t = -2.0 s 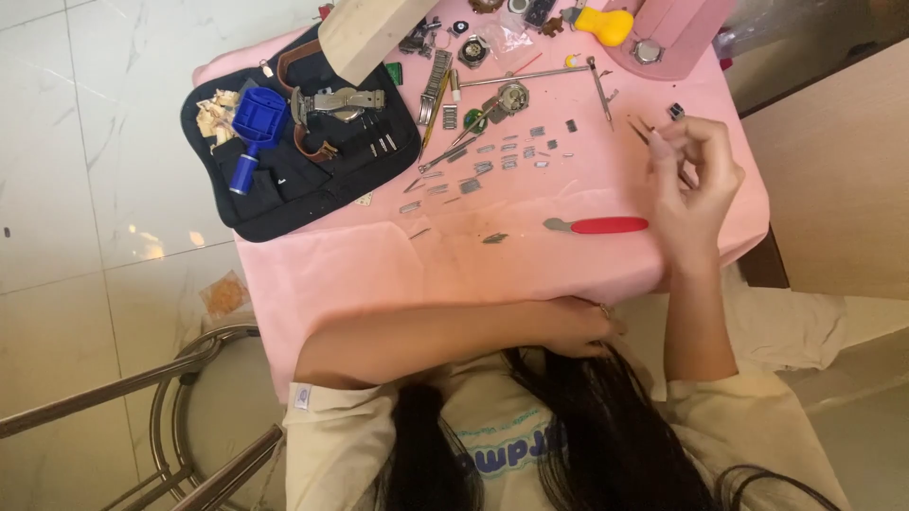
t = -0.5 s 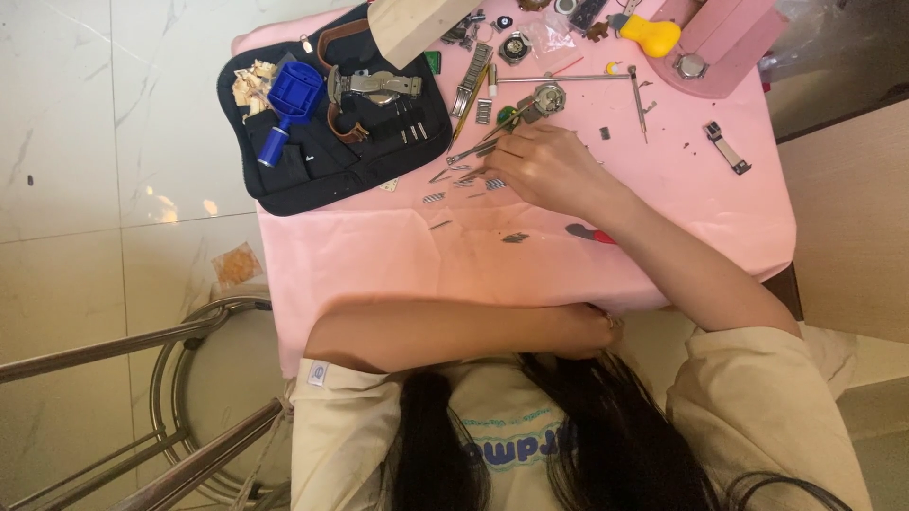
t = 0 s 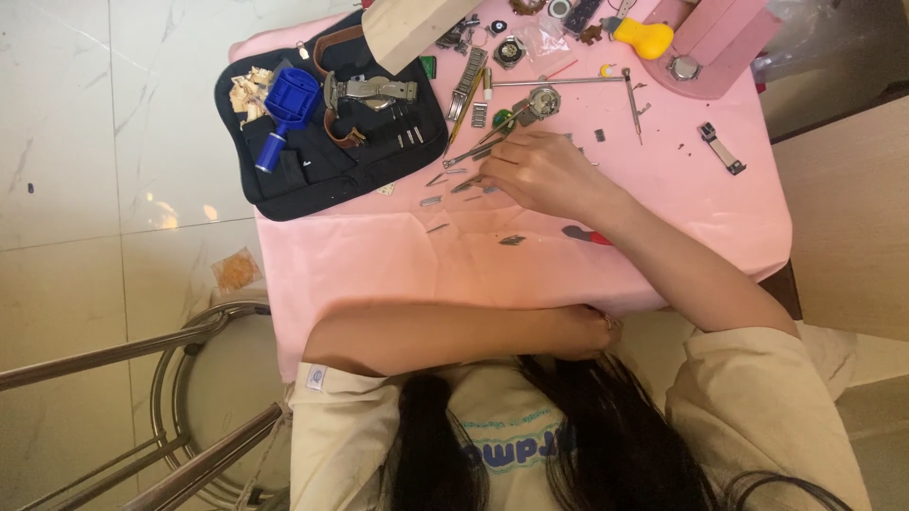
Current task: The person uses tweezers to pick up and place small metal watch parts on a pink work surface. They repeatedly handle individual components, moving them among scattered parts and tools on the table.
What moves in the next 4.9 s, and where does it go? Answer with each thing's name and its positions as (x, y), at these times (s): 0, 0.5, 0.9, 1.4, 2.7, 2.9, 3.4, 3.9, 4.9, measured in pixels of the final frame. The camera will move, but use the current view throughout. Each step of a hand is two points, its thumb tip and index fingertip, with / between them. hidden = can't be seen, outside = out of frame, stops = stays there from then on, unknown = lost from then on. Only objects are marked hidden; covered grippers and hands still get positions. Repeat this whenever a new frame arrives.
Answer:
metal tweezers: (474, 177) (473, 173) (470, 176) (469, 189) stops
right hand: (481, 176)/(491, 173) (482, 169)/(490, 165) (474, 174)/(485, 166) (471, 193)/(485, 177) (467, 202)/(480, 186) stops

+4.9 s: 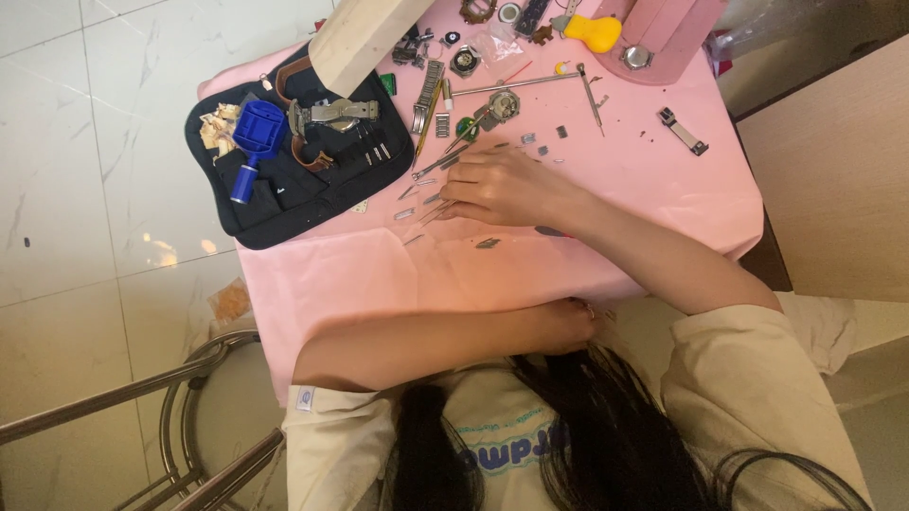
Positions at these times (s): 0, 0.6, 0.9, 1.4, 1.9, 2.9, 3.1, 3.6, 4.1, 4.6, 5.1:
metal tweezers: (440, 209) (440, 209) (440, 209) (440, 208) (440, 208) (441, 207) (443, 206) (497, 204) (515, 213) (512, 221) (515, 205)
right hand: (441, 213)/(450, 196) (442, 212)/(451, 197) (443, 212)/(451, 197) (442, 212)/(450, 197) (442, 211)/(449, 195) (445, 208)/(453, 195) (446, 208)/(454, 193) (501, 208)/(518, 196) (512, 212)/(522, 202) (506, 221)/(520, 211) (509, 203)/(529, 195)

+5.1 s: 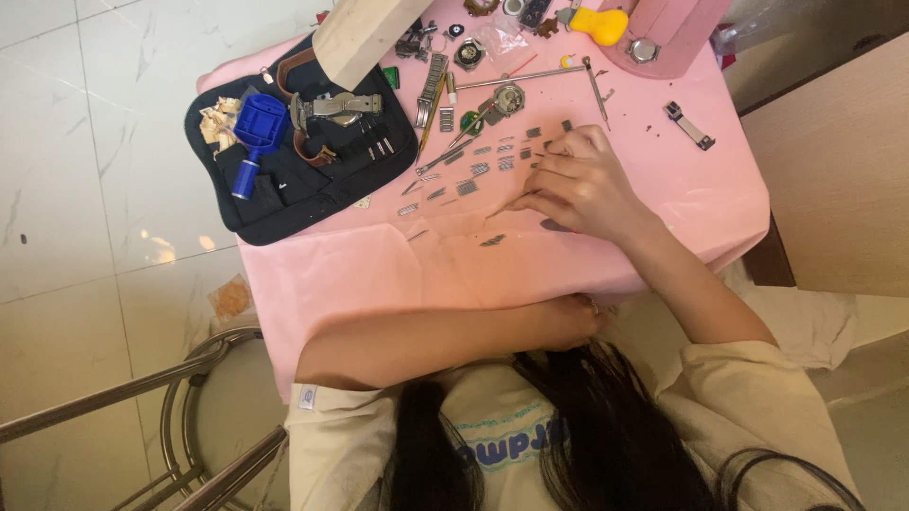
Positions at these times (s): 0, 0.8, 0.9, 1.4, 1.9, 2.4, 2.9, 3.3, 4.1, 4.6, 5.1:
metal tweezers: (514, 202) (523, 165) (521, 166) (518, 134) stops
right hand: (508, 200)/(528, 192) (514, 165)/(533, 152) (512, 167)/(530, 148) (500, 135)/(522, 126) (498, 138)/(523, 130) (507, 134)/(536, 122) stops

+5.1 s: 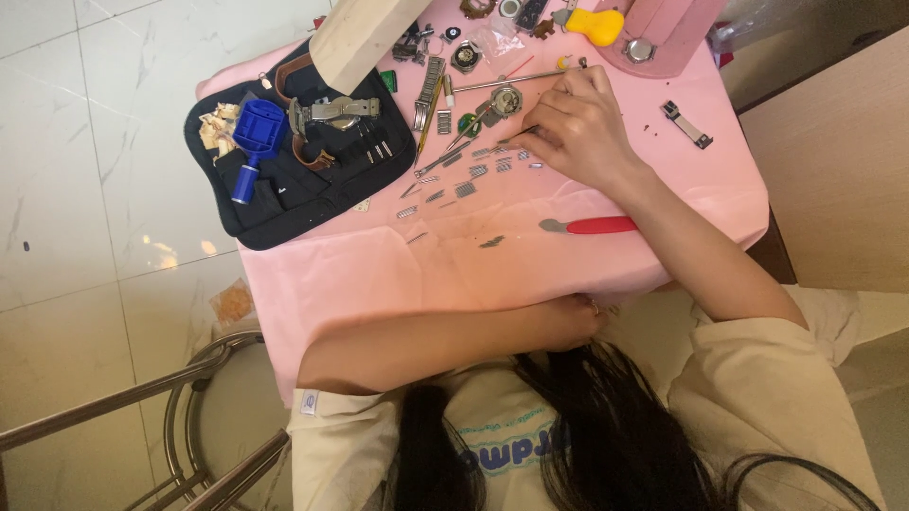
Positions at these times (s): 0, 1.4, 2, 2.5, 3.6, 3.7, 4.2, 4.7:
left hand: (585, 333)/(586, 321) (575, 325)/(585, 322) (565, 324)/(585, 320) stops
right hand: (500, 139)/(531, 126) (506, 156)/(527, 139) stops

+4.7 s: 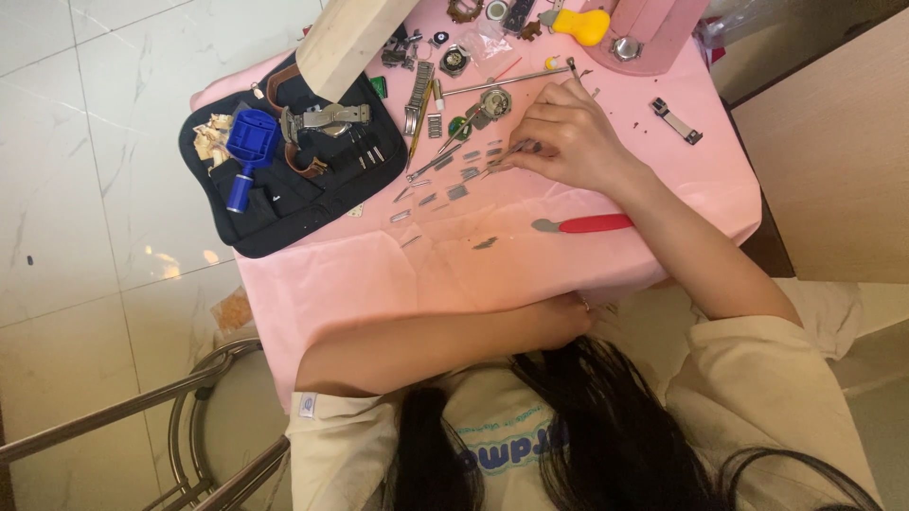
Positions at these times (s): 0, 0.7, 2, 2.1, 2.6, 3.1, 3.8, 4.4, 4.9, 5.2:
metal tweezers: (508, 153) (508, 155) (509, 155) (509, 155) (510, 197) (510, 205) (574, 110) (550, 118) stops
small metal watch pin: (486, 241) (486, 241) (486, 241) (486, 241) (486, 241) (488, 242) (536, 136) (517, 141) stops
left hand: (566, 320)/(579, 314) (562, 326)/(571, 317) (563, 324)/(599, 311) (566, 323)/(601, 309) (555, 329)/(583, 312) (555, 325)/(580, 311) (557, 313)/(595, 299) (555, 321)/(586, 304) (559, 316)/(585, 302) (553, 316)/(575, 310)
right hand: (496, 160)/(513, 145) (495, 164)/(510, 146) (495, 167)/(511, 148) (494, 167)/(512, 147) (502, 209)/(511, 195) (502, 218)/(512, 201) (554, 123)/(574, 102) (532, 129)/(553, 113) stops

